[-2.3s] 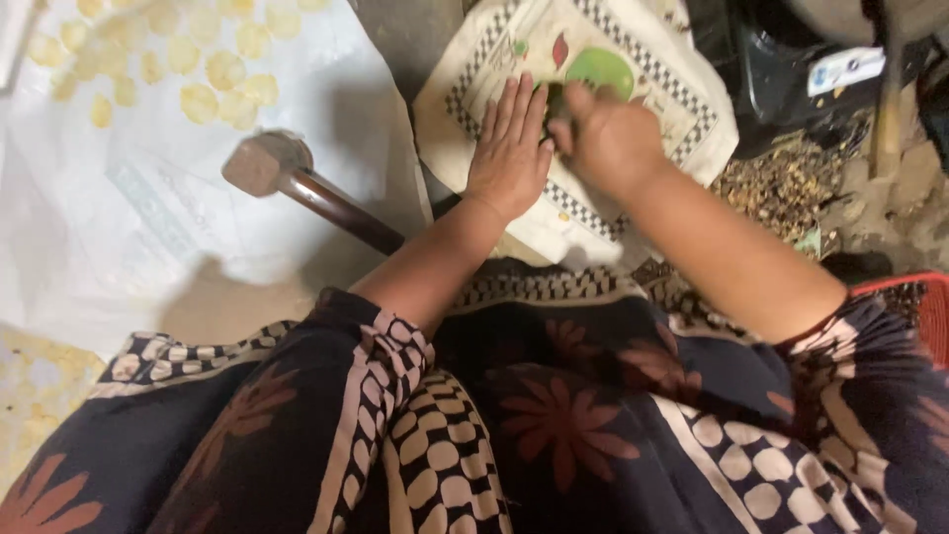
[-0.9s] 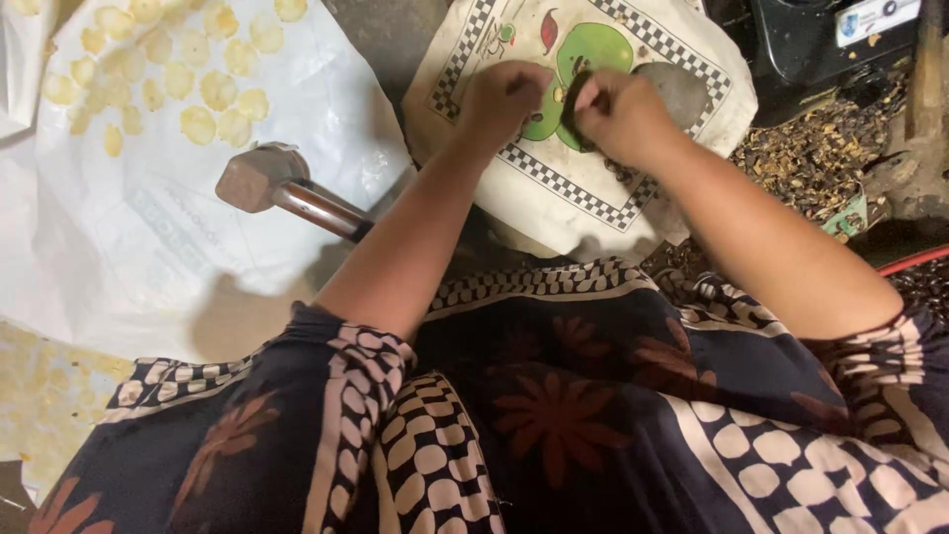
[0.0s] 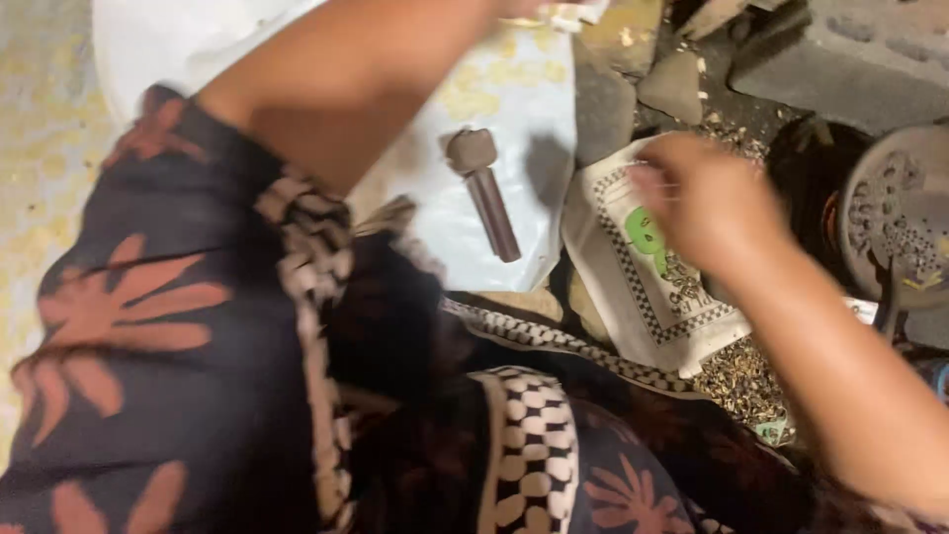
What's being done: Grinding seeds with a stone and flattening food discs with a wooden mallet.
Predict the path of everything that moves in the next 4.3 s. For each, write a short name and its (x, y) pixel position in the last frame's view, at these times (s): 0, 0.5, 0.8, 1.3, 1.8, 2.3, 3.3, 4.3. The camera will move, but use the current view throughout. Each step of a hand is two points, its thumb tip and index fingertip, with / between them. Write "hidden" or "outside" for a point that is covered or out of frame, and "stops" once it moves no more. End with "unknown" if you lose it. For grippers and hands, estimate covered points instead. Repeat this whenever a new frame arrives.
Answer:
brown mallet with blocky head: (480, 181) (481, 158) (480, 161) (438, 121) (435, 109) (406, 109) (397, 33) (384, 45)
right hand: (636, 177)/(635, 157) (466, 181)/(491, 174) (469, 176)/(489, 174) (429, 138)/(451, 132) (429, 126)/(450, 120) (401, 129)/(428, 111) (393, 43)/(410, 52) (379, 60)/(401, 69)

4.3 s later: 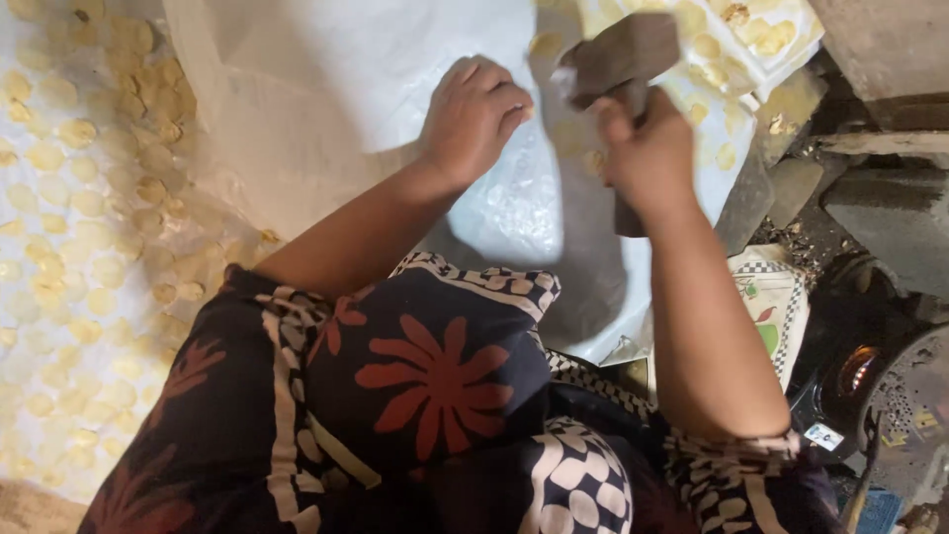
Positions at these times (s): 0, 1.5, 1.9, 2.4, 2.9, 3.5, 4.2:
brown mallet with blocky head: (626, 82) (552, 65) (569, 64) (727, 103) (585, 81) (541, 109) (521, 66)
left hand: (531, 111)/(528, 103) (468, 81)/(478, 75) (449, 111)/(466, 97) (504, 120)/(507, 71) (463, 119)/(457, 83) (435, 127)/(450, 114) (414, 112)/(428, 70)
right hand: (611, 98)/(628, 117) (549, 92)/(569, 103) (543, 96)/(576, 100) (657, 114)/(638, 150) (555, 129)/(589, 134) (530, 135)/(555, 142) (502, 97)/(530, 114)

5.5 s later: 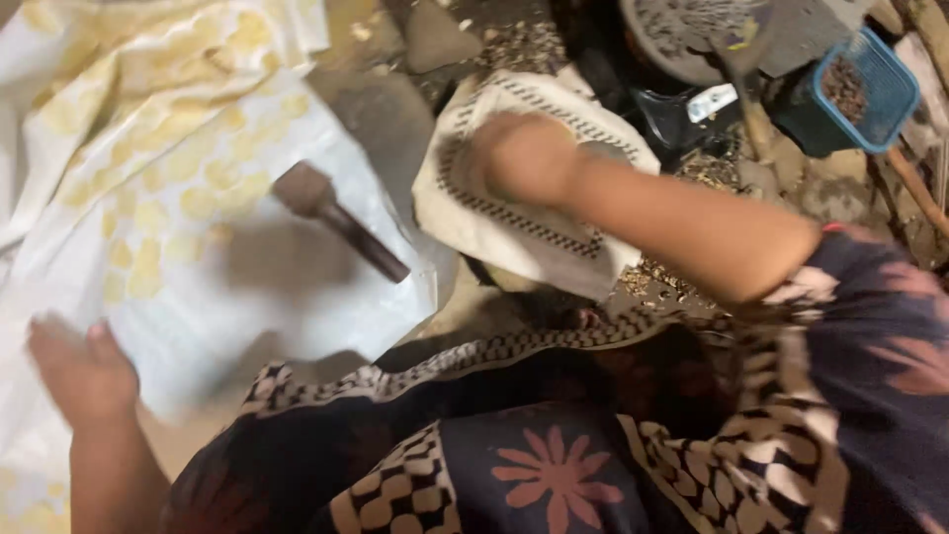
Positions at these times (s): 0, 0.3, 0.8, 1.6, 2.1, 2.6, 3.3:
long-handled metal ladle: (741, 95) (755, 73) (774, 84) (808, 74) (789, 78) (788, 71) (791, 91)
left hand: (101, 324)/(36, 320) (83, 334)/outside (405, 381)/(384, 305) (395, 373)/(372, 301) (386, 365)/(361, 299) (392, 355)/(366, 296) (488, 244)/(503, 214)
right hand: (490, 171)/(502, 164) (726, 105)/(745, 101) (741, 105)/(729, 98) (778, 114)/(774, 89) (753, 103)/(756, 100) (753, 102)/(758, 99) (768, 117)/(781, 111)

